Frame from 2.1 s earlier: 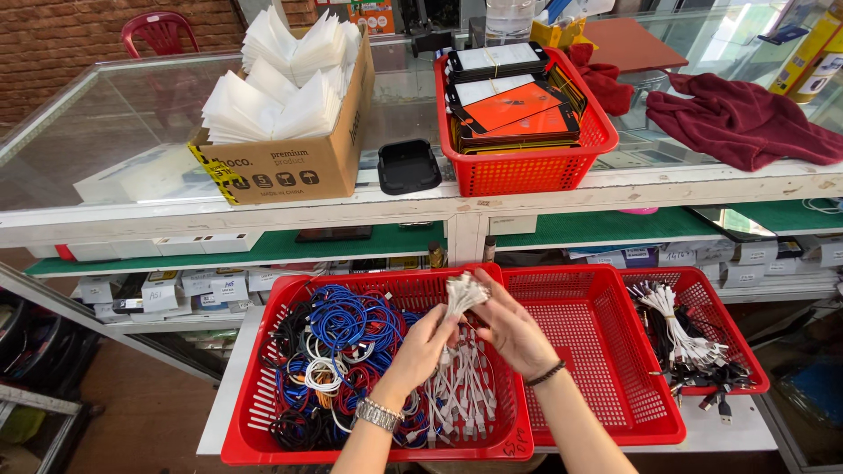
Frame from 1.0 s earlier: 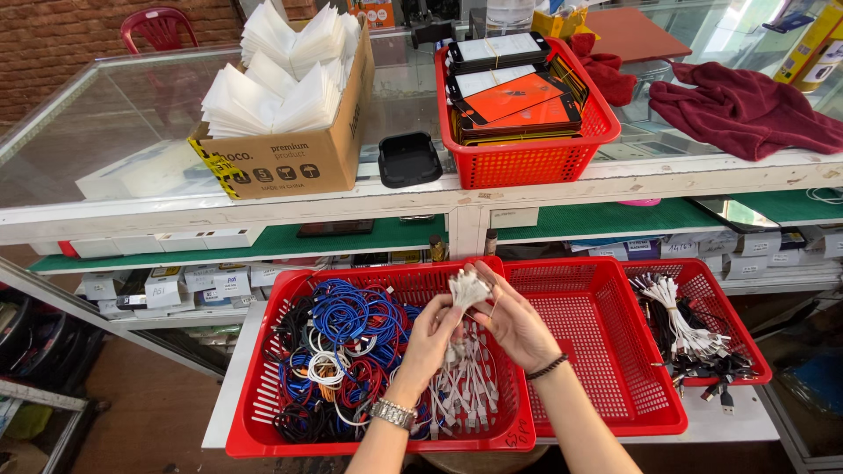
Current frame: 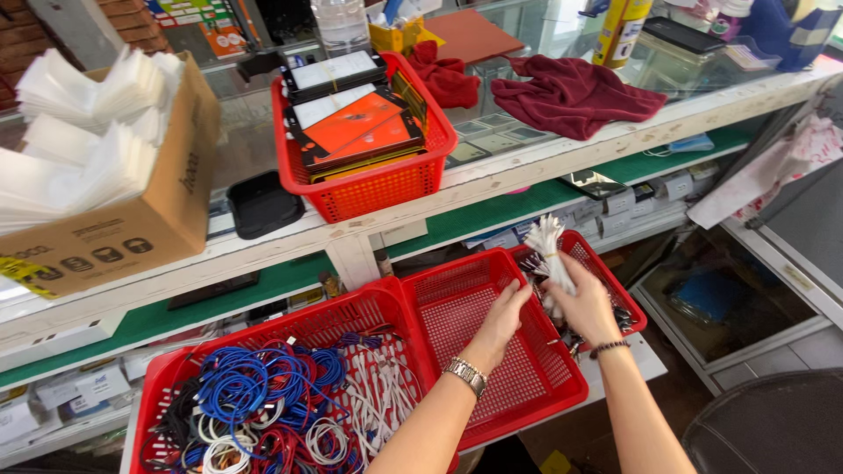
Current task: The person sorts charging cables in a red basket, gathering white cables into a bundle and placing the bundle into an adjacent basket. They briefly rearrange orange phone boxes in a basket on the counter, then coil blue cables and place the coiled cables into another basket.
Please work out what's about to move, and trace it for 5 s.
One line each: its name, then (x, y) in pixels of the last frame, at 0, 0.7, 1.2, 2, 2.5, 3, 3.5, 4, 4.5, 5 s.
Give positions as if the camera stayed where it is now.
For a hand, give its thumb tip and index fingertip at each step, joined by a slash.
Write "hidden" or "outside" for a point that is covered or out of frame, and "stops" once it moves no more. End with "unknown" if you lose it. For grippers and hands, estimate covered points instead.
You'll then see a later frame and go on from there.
bundle of short white cables: (555, 261) (559, 293) stops
bundle of short white cables: (381, 388) (381, 388) (381, 388) (308, 356) (290, 396) (331, 377) (306, 377) (305, 404) (320, 388) (304, 389)
left hand: (524, 288)/(522, 282) (413, 297)/(426, 292) (333, 356)/(343, 348) (331, 347)/(360, 345) (293, 359)/(310, 341) (333, 348)/(350, 337) (313, 355)/(326, 350) (306, 369)/(318, 363) (327, 351)/(342, 348) (306, 356)/(318, 351)
right hand: (546, 284)/(556, 255) (455, 286)/(455, 268) (385, 350)/(388, 335) (335, 367)/(337, 359) (380, 410)/(391, 397) (357, 342)/(360, 344) (361, 338)/(366, 338) (378, 336)/(382, 331) (359, 392)/(348, 377) (365, 360)/(378, 354)

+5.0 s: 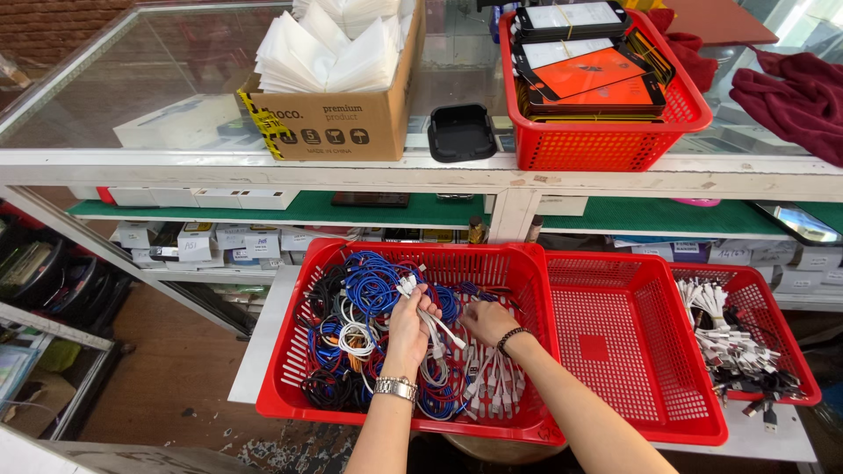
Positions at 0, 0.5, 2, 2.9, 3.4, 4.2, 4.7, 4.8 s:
bundle of short white cables: (424, 313) (423, 318) (439, 322) (423, 320) (441, 314) (440, 315) (440, 299) (442, 301)
left hand: (414, 288)/(425, 288) (405, 286)/(423, 299) (429, 293)/(441, 295) (413, 290)/(425, 301) (429, 284)/(444, 294) (435, 276)/(451, 290) stops
right hand: (458, 314)/(469, 315) (442, 288)/(440, 282) (461, 302)/(457, 307) (481, 341)/(487, 334) (446, 319)/(454, 323) (459, 297)/(464, 298) (496, 335)/(499, 324) (497, 337)/(498, 324)

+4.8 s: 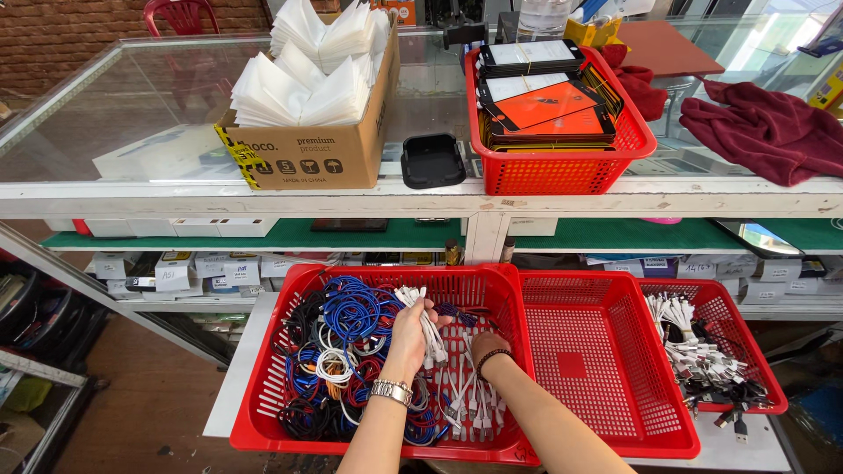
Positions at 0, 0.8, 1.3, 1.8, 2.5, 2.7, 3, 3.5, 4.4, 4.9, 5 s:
bundle of short white cables: (424, 323) (425, 320) (427, 324) (407, 341) (428, 336) (423, 340) (415, 338) (427, 338) (410, 345) (425, 338) (424, 339)
left hand: (417, 299)/(431, 307) (420, 292)/(433, 301) (425, 298)/(440, 301) (406, 312)/(419, 312) (414, 303)/(441, 314) (415, 307)/(436, 315) (411, 316)/(424, 313) (425, 310)/(442, 315) (410, 314)/(419, 323) (421, 304)/(437, 316) (419, 308)/(436, 314)
right hand: (481, 357)/(481, 344) (433, 349)/(430, 335) (451, 364)/(450, 354) (479, 341)/(481, 334) (433, 338)/(441, 345) (437, 332)/(443, 337) (461, 311)/(449, 312) (429, 325)/(440, 315) (455, 372)/(465, 355) (423, 314)/(425, 320) (425, 322)/(430, 323)

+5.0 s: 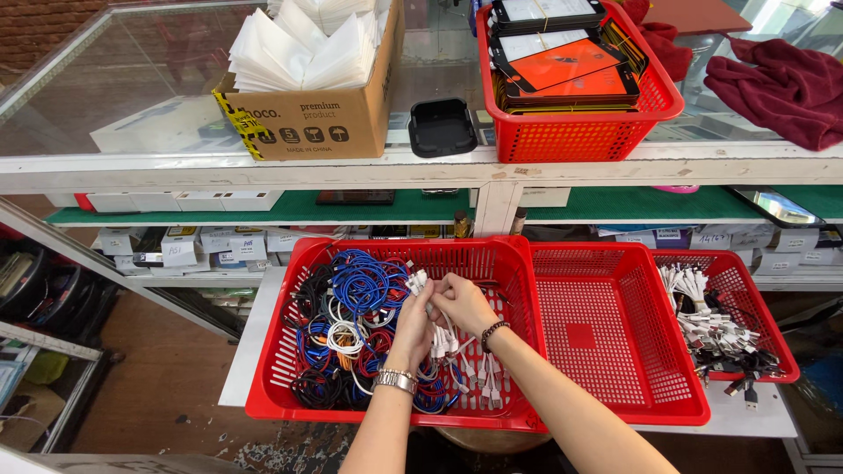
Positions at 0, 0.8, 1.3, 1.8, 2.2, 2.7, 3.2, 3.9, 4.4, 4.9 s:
bundle of short white cables: (432, 312) (410, 316) (433, 311) (398, 315) (419, 313) (412, 305) (411, 318) (417, 308) stops
left hand: (427, 281)/(444, 288) (402, 285)/(414, 295) (432, 277)/(440, 296) (389, 285)/(400, 294) (418, 281)/(430, 286) (403, 277)/(417, 284) (408, 281)/(419, 291) (408, 277)/(422, 288) (421, 279)/(435, 289) (415, 283)/(424, 295)
right hand: (433, 295)/(439, 296) (445, 349)/(460, 343) (441, 292)/(442, 299) (454, 337)/(453, 329) (454, 280)/(456, 274) (453, 298)/(457, 294) (463, 292)/(462, 290) (481, 337)/(485, 323) (447, 296)/(449, 301) (489, 344)/(487, 334)

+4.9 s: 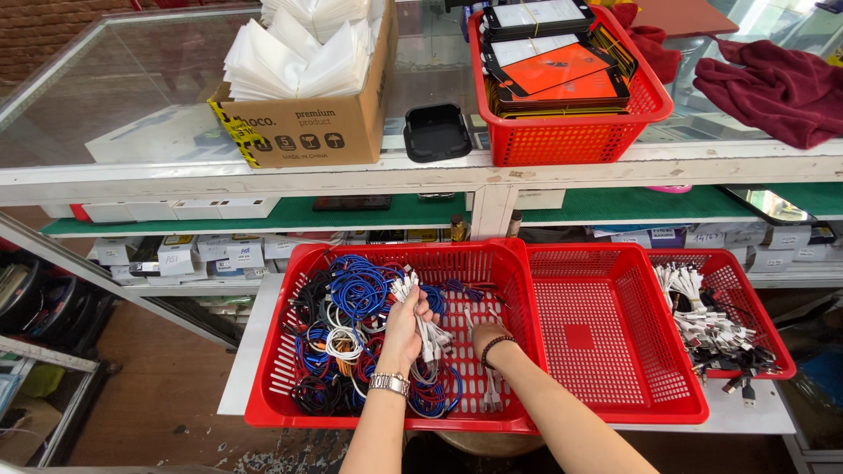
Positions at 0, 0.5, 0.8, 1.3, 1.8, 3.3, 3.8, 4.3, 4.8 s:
bundle of short white cables: (419, 315) (414, 321) (420, 322) (406, 313) (424, 315) (410, 331) (426, 328) (406, 325) (414, 330)
right hand: (488, 346)/(486, 337) (485, 355)/(484, 334) (449, 294)/(453, 296) (477, 361)/(479, 349) (426, 318)/(434, 333) (473, 339)/(472, 329) (428, 326)/(433, 334) (496, 328)/(495, 314) (443, 299)/(445, 303)

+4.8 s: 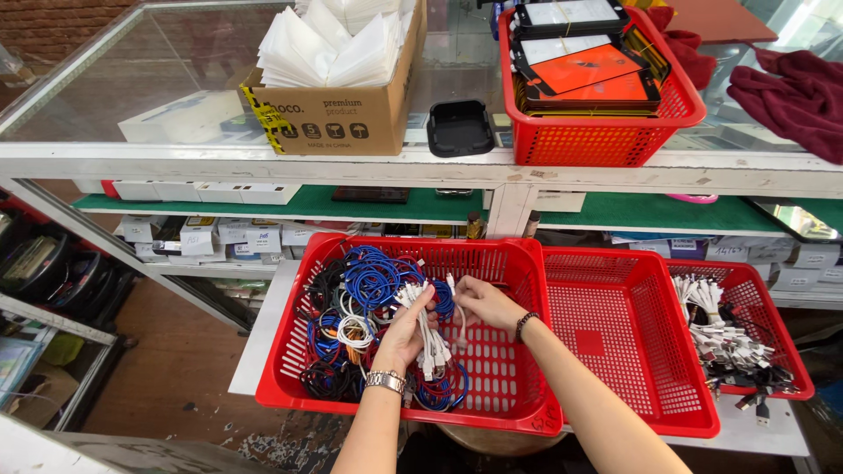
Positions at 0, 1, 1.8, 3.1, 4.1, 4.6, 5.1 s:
bundle of short white cables: (424, 324) (467, 321) (580, 324) (618, 353) stops
loose orange phone screen panels: (585, 70) (585, 70) (585, 70) (581, 74) (584, 66) (599, 46) (591, 48)
banded stack of orange phone screens: (590, 97) (590, 97) (590, 97) (590, 97) (590, 97) (590, 97) (574, 89)
left hand: (428, 290)/(429, 296) (480, 273)/(474, 292) (593, 287)/(597, 292) (552, 121)/(553, 74) (553, 117)/(554, 82) (556, 71)/(567, 50) (555, 61)/(567, 40)
right hand: (454, 296)/(455, 301) (454, 256)/(448, 244) (582, 333)/(579, 331) (607, 111)/(605, 105) (612, 111)/(626, 93) (632, 96)/(655, 90) (578, 105)/(616, 97)

